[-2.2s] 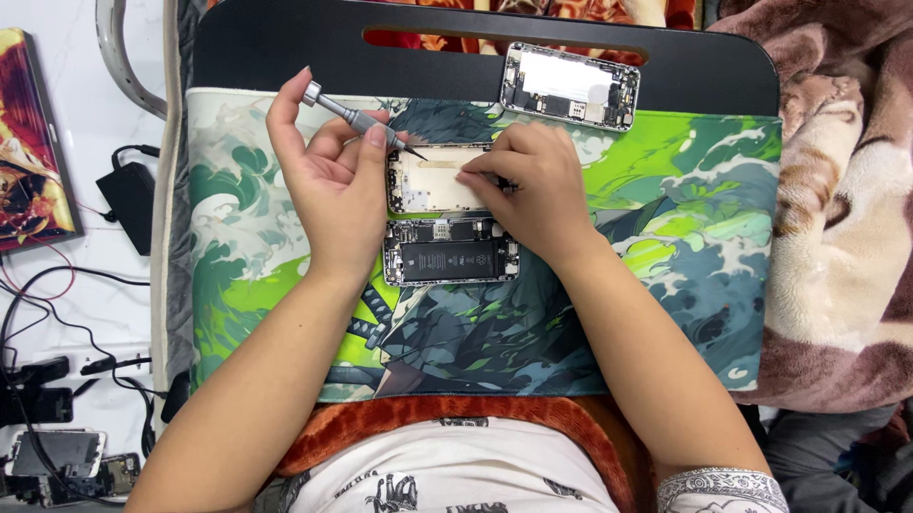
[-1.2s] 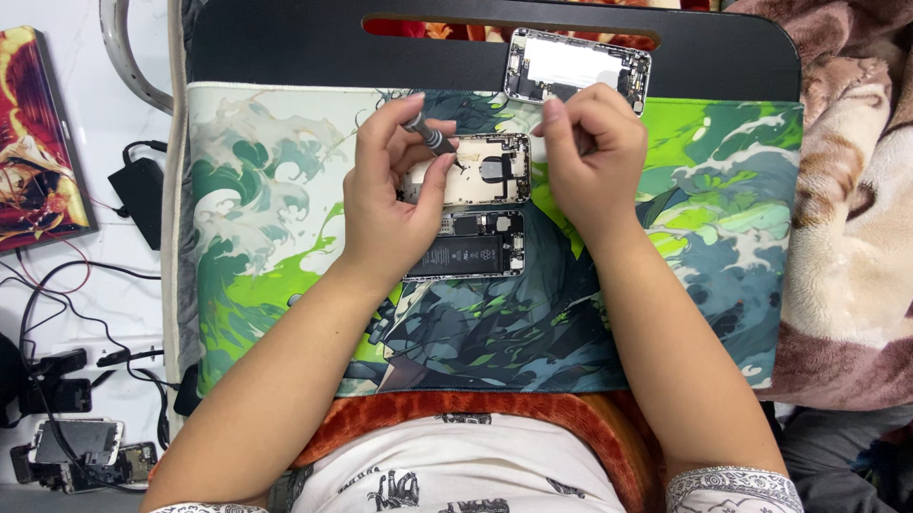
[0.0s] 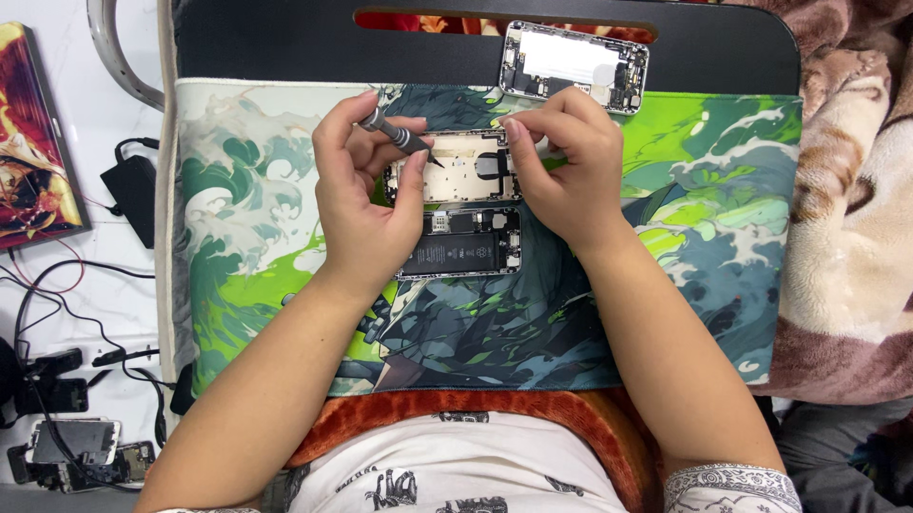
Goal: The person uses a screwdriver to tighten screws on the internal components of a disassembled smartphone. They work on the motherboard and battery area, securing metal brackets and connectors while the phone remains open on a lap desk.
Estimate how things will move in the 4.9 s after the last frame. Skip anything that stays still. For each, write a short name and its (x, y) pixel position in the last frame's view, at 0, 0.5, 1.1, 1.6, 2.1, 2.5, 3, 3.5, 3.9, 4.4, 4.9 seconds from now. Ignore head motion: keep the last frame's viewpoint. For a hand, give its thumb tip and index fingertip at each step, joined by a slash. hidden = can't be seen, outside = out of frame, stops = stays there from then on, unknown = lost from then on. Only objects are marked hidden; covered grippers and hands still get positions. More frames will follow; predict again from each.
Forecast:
gray precision screwdriver: (399, 137) (411, 150) (440, 145) (440, 151) (439, 151) (441, 154) (439, 152) (436, 151) (440, 151) (467, 177) (508, 205)
left hand: (421, 157)/(373, 107) (433, 167)/(394, 117) (454, 165)/(431, 118) (449, 168)/(426, 131) (449, 170)/(426, 132) (453, 172)/(431, 126) (457, 172)/(429, 126) (453, 170)/(421, 131) (458, 170)/(428, 125) (486, 199)/(458, 148) (520, 227)/(512, 177)
right hand: (509, 123)/(511, 122) (519, 118)/(516, 122) (562, 89)/(534, 114) (481, 174)/(483, 157) (484, 174)/(487, 161) (480, 176)/(485, 163) (480, 177)/(486, 162) (481, 176)/(484, 163) (478, 176)/(483, 163) (542, 175)/(557, 173) (527, 216)/(556, 198)

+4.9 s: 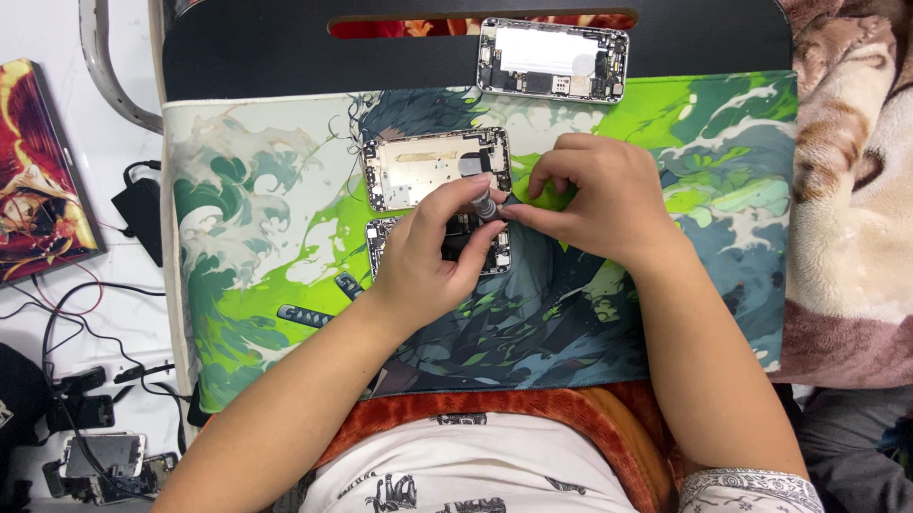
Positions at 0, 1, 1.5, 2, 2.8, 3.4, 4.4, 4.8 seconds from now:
gray precision screwdriver: (485, 207) hidden hidden hidden (475, 196) (397, 141) (398, 147) (403, 152)
left hand: (500, 228)/(484, 178) (531, 256)/(551, 260) (522, 250)/(530, 256) (518, 247)/(528, 247) (482, 209)/(480, 161) (418, 162)/(373, 112) (423, 168)/(368, 121) (428, 173)/(377, 124)
right hand: (512, 215)/(540, 195) (517, 205)/(543, 193) (517, 211)/(542, 195) (517, 210)/(539, 194) (511, 214)/(540, 196) (512, 201)/(541, 194) (447, 188)/(454, 176) (448, 187)/(456, 179)

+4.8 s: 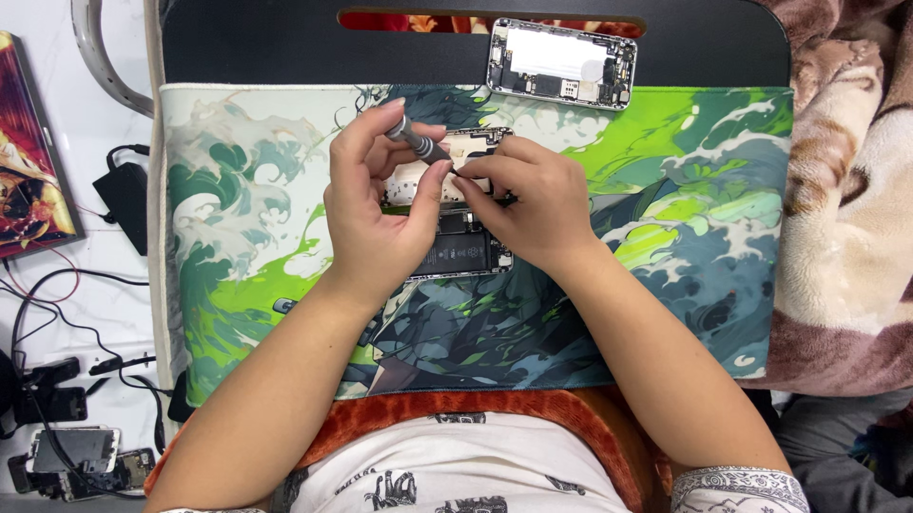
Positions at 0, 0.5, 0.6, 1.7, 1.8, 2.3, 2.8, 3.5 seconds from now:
gray precision screwdriver: (421, 145) (433, 155) (433, 155) (508, 221) (508, 220) (509, 222) hidden hidden
left hand: (443, 168)/(398, 117) (453, 177)/(411, 127) (454, 177)/(409, 130) (522, 241)/(519, 193) (521, 241)/(517, 193) (525, 241)/(526, 191) (527, 250)/(527, 253) (523, 248)/(552, 218)
right hand: (460, 183)/(468, 175) (468, 191)/(472, 178) (485, 192)/(486, 163) (528, 211)/(547, 194) (527, 212)/(547, 195) (528, 211)/(544, 196) (519, 205)/(544, 193) (525, 211)/(541, 194)

